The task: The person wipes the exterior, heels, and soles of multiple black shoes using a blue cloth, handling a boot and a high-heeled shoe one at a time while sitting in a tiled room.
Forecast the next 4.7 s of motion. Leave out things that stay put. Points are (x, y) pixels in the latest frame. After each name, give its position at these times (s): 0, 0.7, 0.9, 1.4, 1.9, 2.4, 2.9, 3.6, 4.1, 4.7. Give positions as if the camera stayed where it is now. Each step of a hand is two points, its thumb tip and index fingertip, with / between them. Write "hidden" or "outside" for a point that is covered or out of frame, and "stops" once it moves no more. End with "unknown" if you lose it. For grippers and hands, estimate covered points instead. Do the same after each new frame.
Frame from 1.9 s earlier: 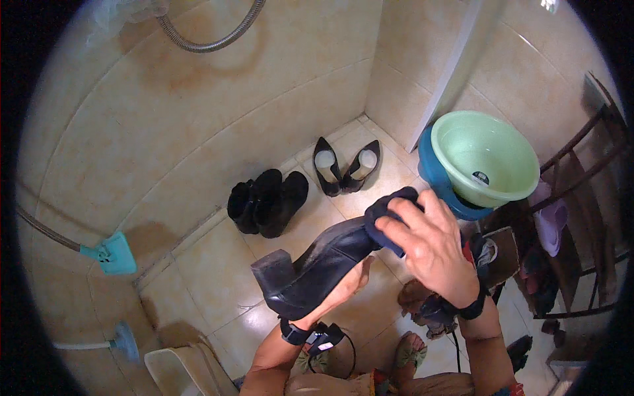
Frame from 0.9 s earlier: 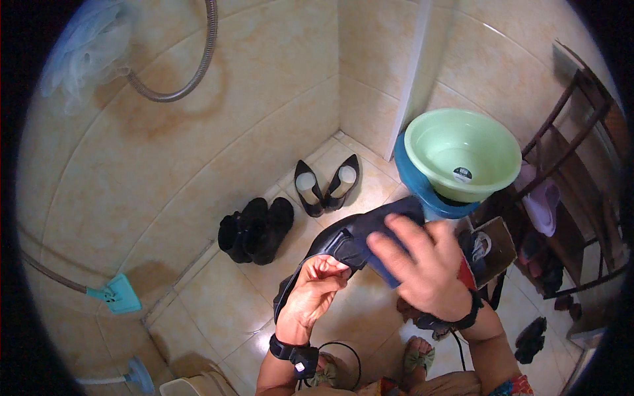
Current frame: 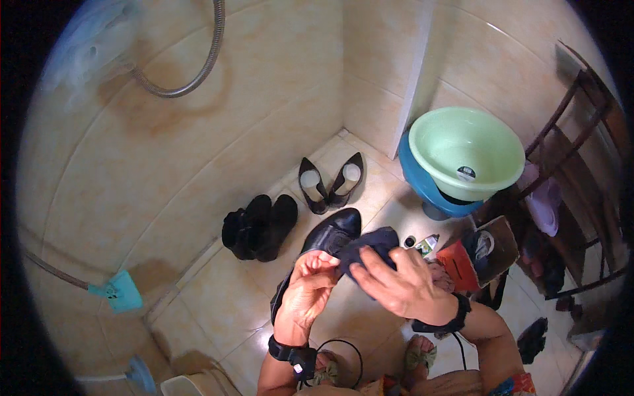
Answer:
black block-heel shoe with buckle: (319, 247) (316, 249) (319, 248) (331, 251) (327, 252) (324, 255) (316, 246) (326, 249) (322, 255) (330, 261)
dark blue cloth: (369, 252) (359, 241) (385, 239) (372, 235) (369, 262) (365, 247) (350, 273) (375, 228) (378, 271) (385, 259)
left hand: (333, 278)/(320, 254) (333, 283)/(318, 261) (333, 278)/(312, 260) (333, 274)/(315, 256) (326, 273)/(311, 256) (327, 279)/(317, 254) (275, 243)/(306, 224) (267, 246)/(313, 223) (269, 242)/(304, 230) (263, 268)/(321, 239)
right hand: (373, 276)/(361, 259) (370, 263)/(356, 241) (386, 263)/(373, 243) (383, 253)/(367, 232) (380, 280)/(362, 261) (379, 265)/(356, 241) (364, 285)/(343, 266) (369, 255)/(365, 235) (383, 284)/(373, 271) (377, 270)/(381, 248)

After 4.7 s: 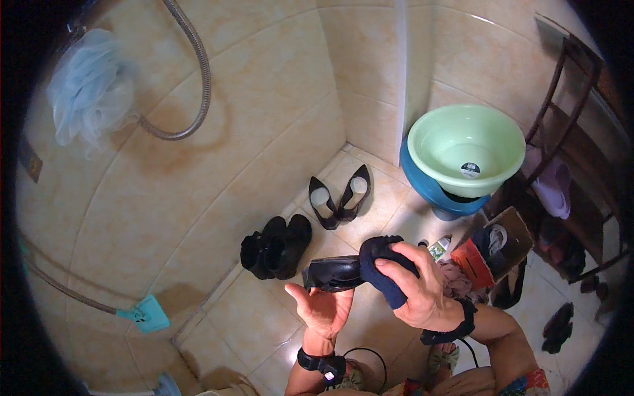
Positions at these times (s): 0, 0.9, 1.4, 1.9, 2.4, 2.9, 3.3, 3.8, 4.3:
black block-heel shoe with buckle: (337, 273) (331, 268) (346, 265) (340, 266) (339, 267) (339, 268) (347, 266) (341, 267) (336, 279)
dark blue cloth: (384, 267) (363, 272) (389, 253) (393, 251) (386, 271) (383, 272) (412, 249) (381, 262) (422, 237)
left hand: (276, 284)/(327, 254) (280, 272)/(334, 251) (287, 270)/(344, 248) (297, 275)/(352, 243) (288, 273)/(347, 245) (286, 270)/(341, 248) (284, 259)/(346, 239) (296, 267)/(354, 247) (372, 293)/(370, 254)
right hand: (379, 278)/(376, 257) (373, 287)/(359, 265) (388, 268)/(385, 245) (402, 268)/(387, 246) (392, 272)/(381, 257) (392, 267)/(389, 246) (417, 251)/(415, 232) (387, 279)/(374, 251) (420, 253)/(422, 223)

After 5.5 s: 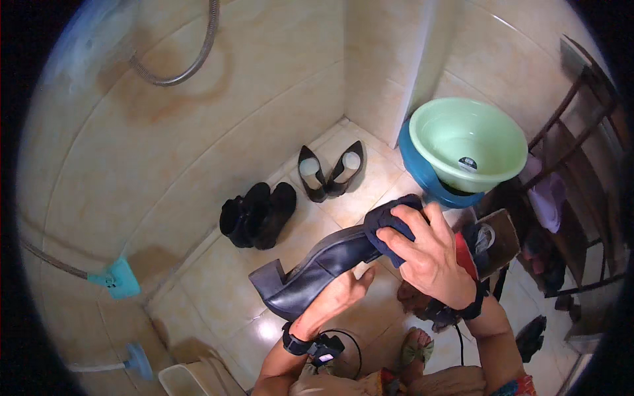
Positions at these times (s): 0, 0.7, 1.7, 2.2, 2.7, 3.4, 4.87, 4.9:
black block-heel shoe with buckle: (322, 269) (331, 276) (352, 292) (357, 287) (371, 299) (374, 296) (350, 282) (351, 284)
dark blue cloth: (391, 226) (401, 242) (381, 271) (370, 288) (390, 235) (404, 259) (354, 322) (355, 323)
left hand: (372, 270)/(364, 246) (330, 273)/(327, 257) (356, 307)/(356, 270) (357, 327)/(363, 272) (362, 333)/(373, 294) (368, 332)/(379, 286) (351, 282)/(369, 249) (356, 282)/(367, 247)
right hand: (395, 257)/(382, 236) (413, 253)/(400, 239) (394, 287)/(375, 271) (377, 311)/(364, 298) (385, 272)/(384, 259) (404, 286)/(399, 271) (374, 331)/(360, 335) (374, 321)/(360, 324)

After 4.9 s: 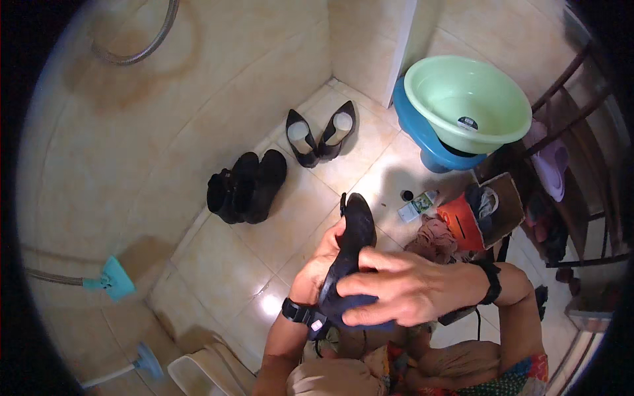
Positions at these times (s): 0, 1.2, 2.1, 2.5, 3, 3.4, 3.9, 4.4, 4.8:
black block-heel shoe with buckle: (349, 257) (331, 232) (326, 233) (325, 229) (313, 227) (325, 248) (331, 237) (345, 262) (358, 267)
dark blue cloth: (357, 302) (397, 238) (361, 237) (350, 240) (389, 216) (360, 259) (353, 248) (344, 229) (345, 220)
left hand: (355, 255)/(363, 215) (329, 216)/(340, 205) (328, 220)/(351, 211) (317, 226)/(346, 207) (280, 229)/(329, 218) (319, 254)/(320, 246) (295, 250)/(328, 242) (291, 272)/(340, 279) (329, 290)/(346, 282)
right hand: (377, 299)/(363, 304) (397, 247)/(384, 230) (372, 251)/(353, 233) (369, 258)/(348, 241) (396, 236)/(387, 210) (371, 266)/(359, 248) (363, 255)/(339, 239) (353, 246)/(335, 233) (355, 241)/(347, 226)

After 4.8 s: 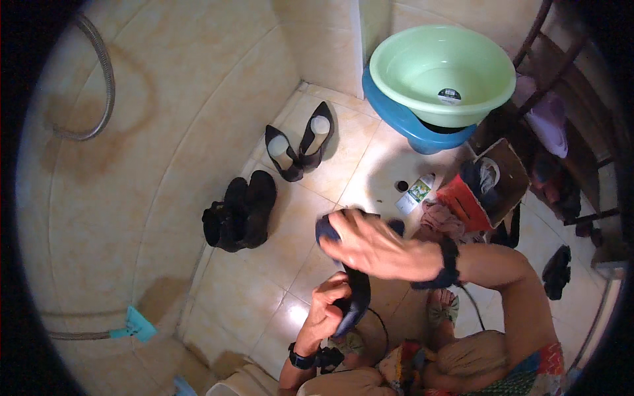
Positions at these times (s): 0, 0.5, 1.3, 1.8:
black block-heel shoe with buckle: (355, 277) (342, 274) (336, 260) (331, 231)
dark blue cloth: (332, 233) (341, 243) (385, 220) (388, 196)
left hand: (324, 308)/(348, 292) (306, 307)/(331, 294) (353, 270)/(340, 266) (307, 210)/(333, 208)
right hand: (347, 251)/(335, 239) (351, 262)/(338, 247) (387, 223)/(377, 209) (385, 191)/(383, 175)

